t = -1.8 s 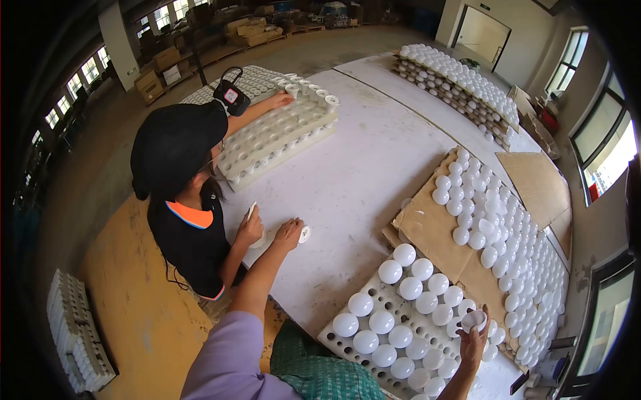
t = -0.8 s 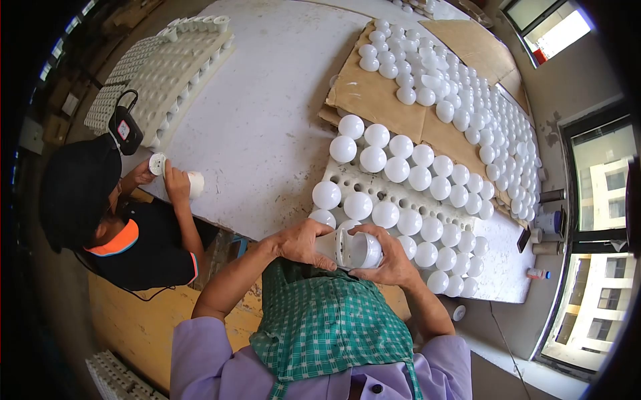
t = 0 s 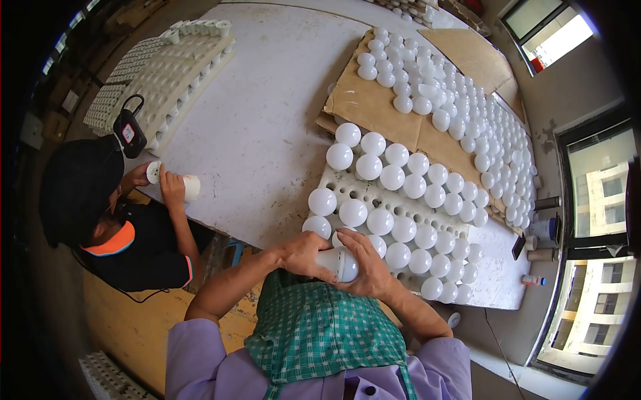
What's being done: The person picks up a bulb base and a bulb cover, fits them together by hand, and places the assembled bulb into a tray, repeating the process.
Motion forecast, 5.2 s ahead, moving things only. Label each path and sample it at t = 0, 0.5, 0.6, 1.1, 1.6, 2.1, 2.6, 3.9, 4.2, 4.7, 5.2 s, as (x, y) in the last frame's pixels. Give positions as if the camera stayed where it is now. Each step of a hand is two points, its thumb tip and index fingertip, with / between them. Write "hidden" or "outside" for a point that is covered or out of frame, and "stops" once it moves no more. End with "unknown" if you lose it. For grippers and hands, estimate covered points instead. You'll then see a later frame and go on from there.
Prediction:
white bulb base: (330, 262) (351, 280) (381, 278) hidden hidden hidden hidden hidden hidden hidden hidden
white dome bulb cover: (349, 265) (365, 289) (398, 290) (414, 284) stops
white bulb base: (154, 172) (154, 172) (154, 172) (154, 172) (154, 172) (154, 172) (154, 172) (320, 248) (326, 255) (335, 267) (358, 270)
white dome bulb cover: hidden hidden hidden (489, 179) (489, 179) (485, 171) (479, 162) (355, 253) (354, 258) (352, 269) (368, 275)
left hand: (332, 283)/(333, 260) (355, 298)/(352, 273) (354, 278)/(351, 251) (332, 220)/(332, 215) (296, 203)/(295, 201) (291, 207)/(291, 205) (233, 174)/(224, 152) (324, 274)/(329, 247) (329, 280)/(333, 254) (333, 286)/(335, 262) (356, 291)/(357, 264)
right hand: (333, 278)/(340, 237) (358, 295)/(371, 274) (381, 294)/(403, 273) (408, 289)/(417, 272) (484, 179)/(498, 170) (462, 166)/(467, 147) (472, 164)/(482, 153) (347, 278)/(348, 230) (345, 283)/(346, 234) (341, 285)/(342, 242) (359, 284)/(369, 261)

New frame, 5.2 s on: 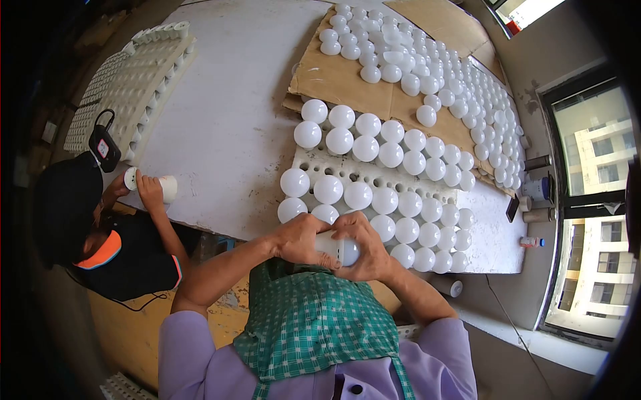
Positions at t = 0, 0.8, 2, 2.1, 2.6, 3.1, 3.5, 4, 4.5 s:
white dome bulb cover: (348, 252) (377, 254) stops
white bulb base: (131, 179) (131, 179) (131, 179) (131, 179) (173, 158) (105, 209) (218, 269) (252, 271) (281, 270)
white dome bulb cover: hidden hidden (431, 139) (426, 162) (433, 224) (366, 224) (329, 238) (326, 245) (340, 266)
left hand: (334, 270)/(334, 242) (265, 197)/(266, 191) (256, 218)/(253, 210) (234, 208)/(230, 197) (198, 164)/(196, 153) (252, 207)/(255, 184) (295, 264)/(300, 231) (303, 269)/(302, 243) (321, 281)/(323, 253)
right hand: (338, 262)/(342, 237) (378, 255)/(378, 230) (440, 137)/(433, 119) (432, 163)/(428, 141) (428, 238)/(438, 202) (347, 254)/(362, 202) (316, 268)/(316, 219) (314, 273)/(313, 222) (318, 272)/(318, 246)

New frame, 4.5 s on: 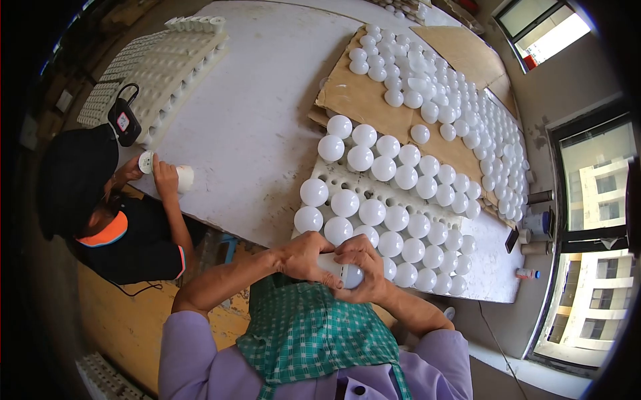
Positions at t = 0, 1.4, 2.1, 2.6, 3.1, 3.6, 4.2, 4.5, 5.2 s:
white dome bulb cover: (420, 133) (420, 133) (432, 183) (400, 230) (397, 234) (395, 237) (416, 253) (416, 251) (386, 255)
white dome bulb cover: (352, 276) (358, 264) stops
white bulb base: (146, 162) (146, 162) (146, 162) (146, 162) (146, 162) (146, 162) (208, 125) (215, 117) (260, 155)
left hand: (336, 287)/(338, 262) (302, 246)/(288, 243) (296, 245)/(289, 243) (285, 235)/(283, 232) (272, 217)/(273, 214) (253, 204)/(252, 192) (211, 142)/(204, 133) (215, 145)/(208, 130) (267, 201)/(273, 189)
right hand: (333, 279)/(339, 253) (422, 139)/(434, 124) (438, 189)/(438, 166) (393, 240)/(409, 212) (389, 244)/(407, 216) (387, 248)/(405, 219) (405, 265)/(427, 234) (406, 261)/(429, 233) (373, 272)/(392, 230)

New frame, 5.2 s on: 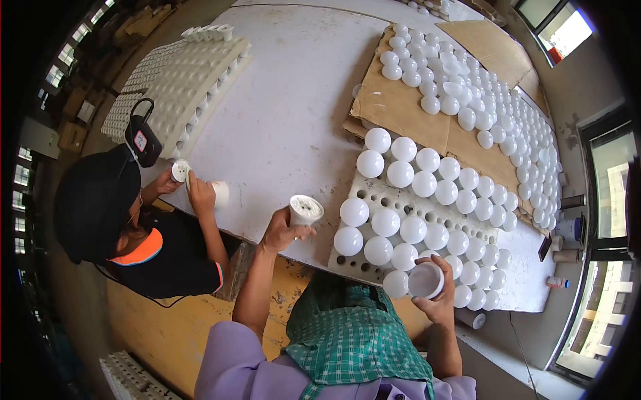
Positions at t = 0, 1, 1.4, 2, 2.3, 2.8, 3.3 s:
white dome bulb cover: (426, 280) (347, 284) (348, 292) (373, 286) (367, 272) stops
white bulb base: (304, 212) (270, 339) (259, 352) hidden hidden hidden hidden
left hand: (306, 225)/(311, 210) (326, 304)/(328, 284) (330, 308)/(328, 292) (312, 244)/(315, 241) (330, 259)/(328, 252) (343, 260)/(327, 258) (320, 253)/(311, 248)
right hand: (413, 301)/(433, 256) (334, 309)/(336, 265) (326, 306)/(329, 273) (367, 298)/(366, 276) (365, 291)/(354, 271) (478, 163)/(488, 149) (482, 143)/(494, 135)

